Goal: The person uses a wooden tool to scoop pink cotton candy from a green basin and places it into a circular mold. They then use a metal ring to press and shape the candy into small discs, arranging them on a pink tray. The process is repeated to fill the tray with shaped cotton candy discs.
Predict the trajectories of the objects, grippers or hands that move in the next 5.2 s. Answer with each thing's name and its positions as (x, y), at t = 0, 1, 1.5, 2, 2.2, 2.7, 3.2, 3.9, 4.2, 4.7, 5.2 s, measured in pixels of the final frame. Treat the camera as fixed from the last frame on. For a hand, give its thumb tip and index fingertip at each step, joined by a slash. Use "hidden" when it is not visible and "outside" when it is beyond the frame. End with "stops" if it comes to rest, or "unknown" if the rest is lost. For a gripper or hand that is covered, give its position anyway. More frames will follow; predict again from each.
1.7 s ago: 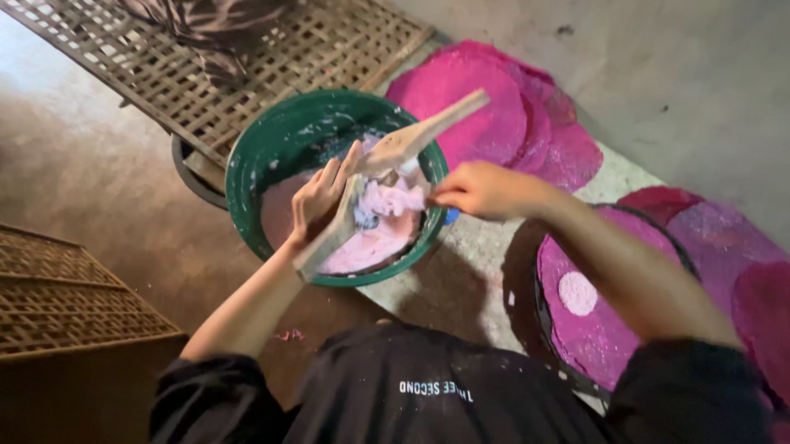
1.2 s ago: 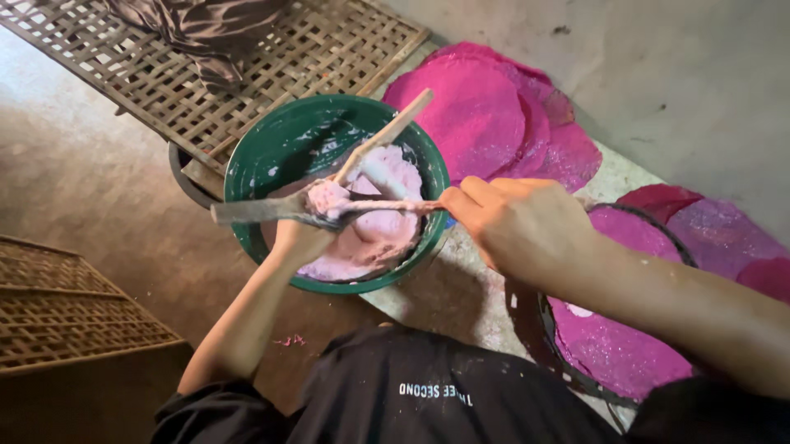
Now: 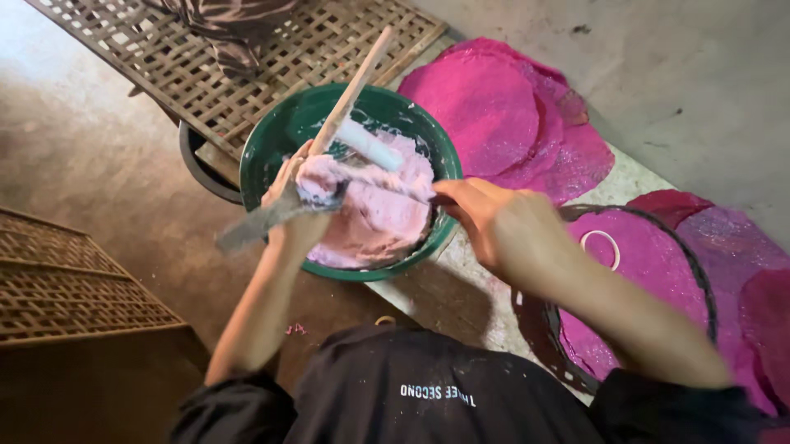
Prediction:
wooden dough press with brass nozzle: (315, 179) (309, 100) (548, 298) (615, 343) (651, 329) (731, 385) (718, 372) (668, 310) (632, 295) (631, 297) (622, 285)
wooden scooping stick: (389, 187) (397, 207) stops
thin pale ring mold: (600, 252) (600, 252) (600, 252) (600, 252) (600, 252) (600, 252) (604, 287) (595, 298) stops
round black tray with bright pink liner: (630, 302) (630, 302) (630, 302) (630, 302) (630, 302) (624, 309) (697, 288) stops
left hand: (349, 179)/(337, 154) (329, 157)/(326, 139) (522, 323)/(530, 288) (590, 364)/(621, 348) (584, 314)/(633, 285) (534, 293)/(529, 259) (566, 313)/(586, 302) (623, 228)/(640, 218) (585, 210)/(599, 212) (582, 223)/(593, 224) (580, 205)/(593, 213)
right hand: (451, 211)/(439, 189) (409, 219)/(399, 188) (607, 343)/(642, 284) (651, 402)/(685, 327) (645, 431)/(620, 375) (662, 433)/(662, 397) (656, 415)/(656, 380) (711, 347)/(653, 360) (668, 322)/(633, 361) (668, 322)/(651, 371) (649, 315)/(622, 350)

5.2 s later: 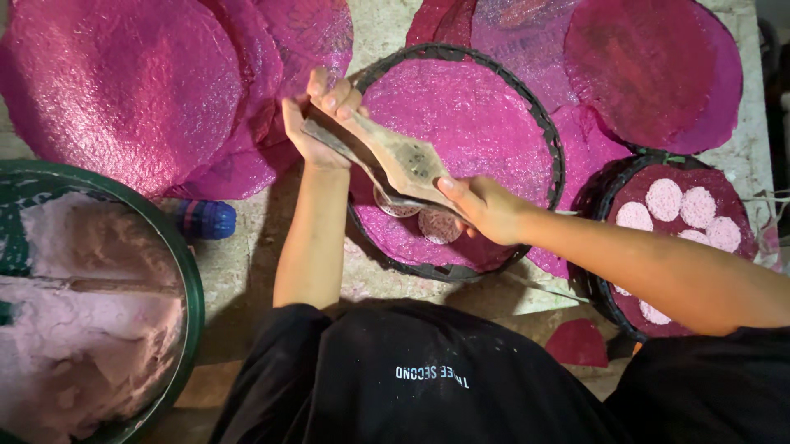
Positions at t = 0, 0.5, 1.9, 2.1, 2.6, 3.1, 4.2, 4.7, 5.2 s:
wooden dough press with brass nozzle: (405, 163) (415, 156) (438, 145) (411, 134) (395, 130) (377, 114) (414, 96) (519, 110) (575, 146)
thin pale ring mold: (397, 196) (397, 196) (397, 196) (397, 196) (397, 196) (397, 196) (382, 142) (385, 136) (386, 135)
left hand: (297, 98)/(316, 99) (312, 84)/(330, 86) (322, 79)/(384, 67) (278, 57)/(329, 65) (286, 75)/(309, 89) (265, 51)/(292, 69) (369, 116)/(378, 103) (366, 175)/(382, 147) (415, 135)/(390, 108)
right hand: (445, 181)/(452, 220) (455, 166)/(474, 207) (494, 172)/(464, 201) (457, 129)/(455, 182) (430, 128)/(449, 162) (416, 124)/(429, 150) (461, 112)/(463, 138) (541, 159)/(498, 171) (584, 193)/(537, 192)

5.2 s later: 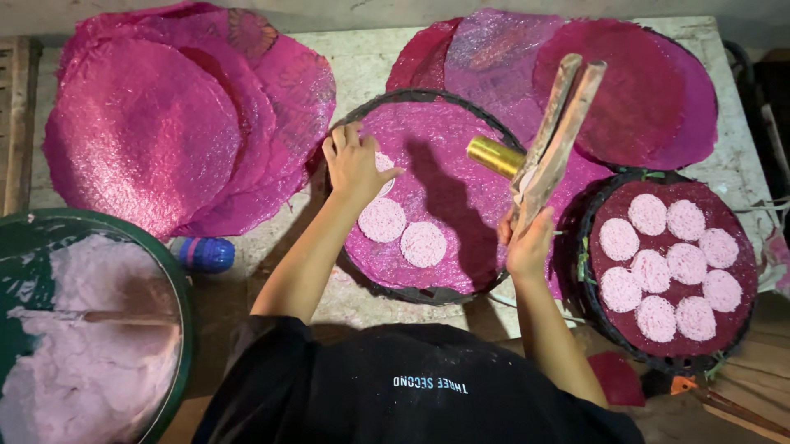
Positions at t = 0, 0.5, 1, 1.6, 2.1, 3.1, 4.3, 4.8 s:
wooden dough press with brass nozzle: (541, 170) (571, 184) (562, 183) (557, 187) (436, 274) outside outside outside
wooden scooping stick: (117, 317) (117, 317) (117, 317) (117, 317) (117, 317) (117, 317) (12, 402) outside
thin pale ring mold: (373, 174) (373, 172) (374, 173) (372, 162) (368, 100) stops
left hand: (397, 171)/(374, 149) (384, 154)/(383, 157) (394, 196)/(367, 147) (388, 182)/(369, 137) (455, 324)/(480, 239) outside outside outside
right hand: (554, 211)/(514, 215) (581, 223)/(536, 222) (573, 227)/(528, 228) (567, 227)/(524, 229) (490, 329)/(512, 284) (173, 425)/(150, 425) (26, 404)/(4, 411) (5, 401)/(23, 400)

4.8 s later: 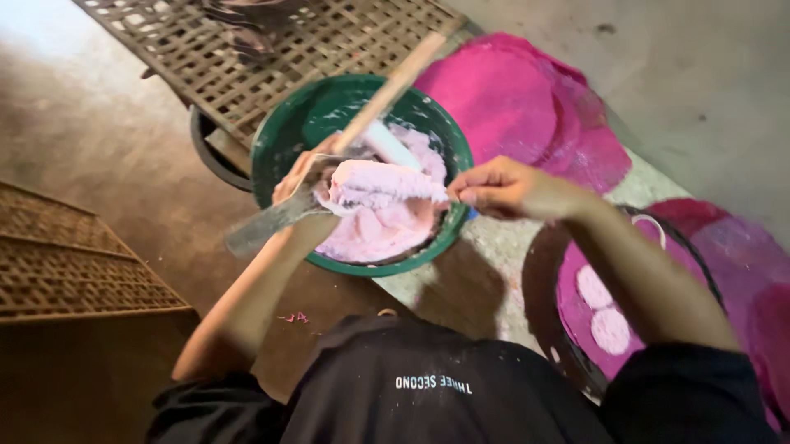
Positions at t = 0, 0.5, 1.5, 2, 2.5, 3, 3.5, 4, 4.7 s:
wooden dough press with brass nozzle: (331, 179) (426, 214) (428, 207) (409, 187) (424, 192) (383, 148) (384, 147) (307, 109) (555, 294)
wooden scooping stick: (413, 192) (474, 236) (476, 230) (477, 216) (471, 213) (440, 195) (435, 191) (434, 207) (407, 210)
left hand: (349, 188)/(337, 145) (442, 236)/(441, 224) (450, 226)/(440, 173) (408, 187)/(404, 141) (439, 195)/(432, 159) (398, 154)/(383, 119) (393, 165)/(389, 114) (343, 154)/(339, 138) (515, 317)/(531, 288)
right hand: (462, 200)/(447, 206) (497, 257)/(496, 245) (505, 251)/(500, 239) (522, 235)/(517, 224) (461, 224)/(458, 206) (458, 217)/(451, 186) (455, 207)/(449, 184) (444, 218)/(429, 204) (650, 330)/(679, 253)

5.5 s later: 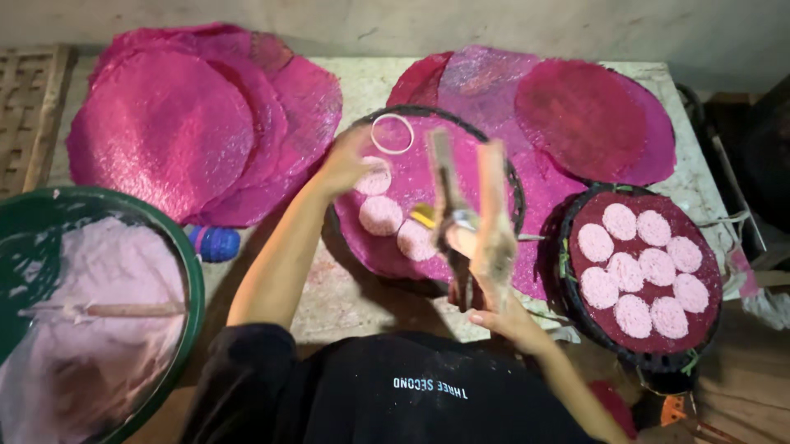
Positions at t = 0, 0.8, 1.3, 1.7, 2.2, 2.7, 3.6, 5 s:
wooden dough press with brass nozzle: (472, 234) (487, 210) (514, 233) (425, 228) (392, 191) (354, 188) (357, 196) (470, 171)
thin pale ring mold: (393, 133) (393, 133) (359, 218) (351, 216) (351, 216) (351, 216) (351, 216) (364, 180)
round black tray with bright pink liner: (426, 200) (407, 202) stops
left hand: (383, 166)/(381, 135) (353, 268)/(306, 233) (352, 242)/(341, 188) (341, 191)/(361, 167) (301, 153)/(309, 130) (262, 146)/(274, 140) (283, 145)/(295, 144) (367, 209)/(358, 151)
right hand: (477, 319)/(464, 279) (470, 284)/(460, 247) (487, 302)/(487, 262) (468, 266)/(431, 260) (440, 192)/(426, 228) (392, 188)/(403, 236) (395, 198)/(406, 239) (504, 200)/(456, 210)

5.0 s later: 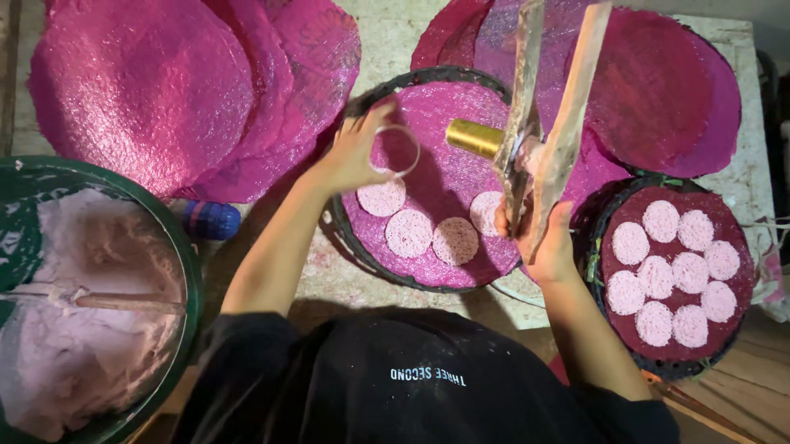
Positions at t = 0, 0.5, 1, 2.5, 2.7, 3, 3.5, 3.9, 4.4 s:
wooden dough press with brass nozzle: (533, 158) (443, 160) (413, 128) (433, 109) (439, 101) (506, 107) (590, 177) (474, 291) outside
thin pale ring mold: (395, 150) (407, 148) (407, 148) (407, 148) (403, 146) (400, 150) (415, 129) (419, 163) (419, 163)
left hand: (394, 183)/(389, 109) (331, 61)/(400, 47) (290, 61)/(326, 75) (345, 52)/(401, 67) (366, 85)/(386, 101) (407, 168)/(371, 102) (431, 163)/(397, 88) (456, 286)/(465, 248) outside
right hand: (574, 205)/(504, 200) (496, 164)/(478, 209) (447, 130)/(466, 176) (474, 118)/(478, 147) (485, 120)/(485, 147) (533, 149)/(505, 175) (605, 223)/(553, 227) (499, 335)/(514, 295) outside

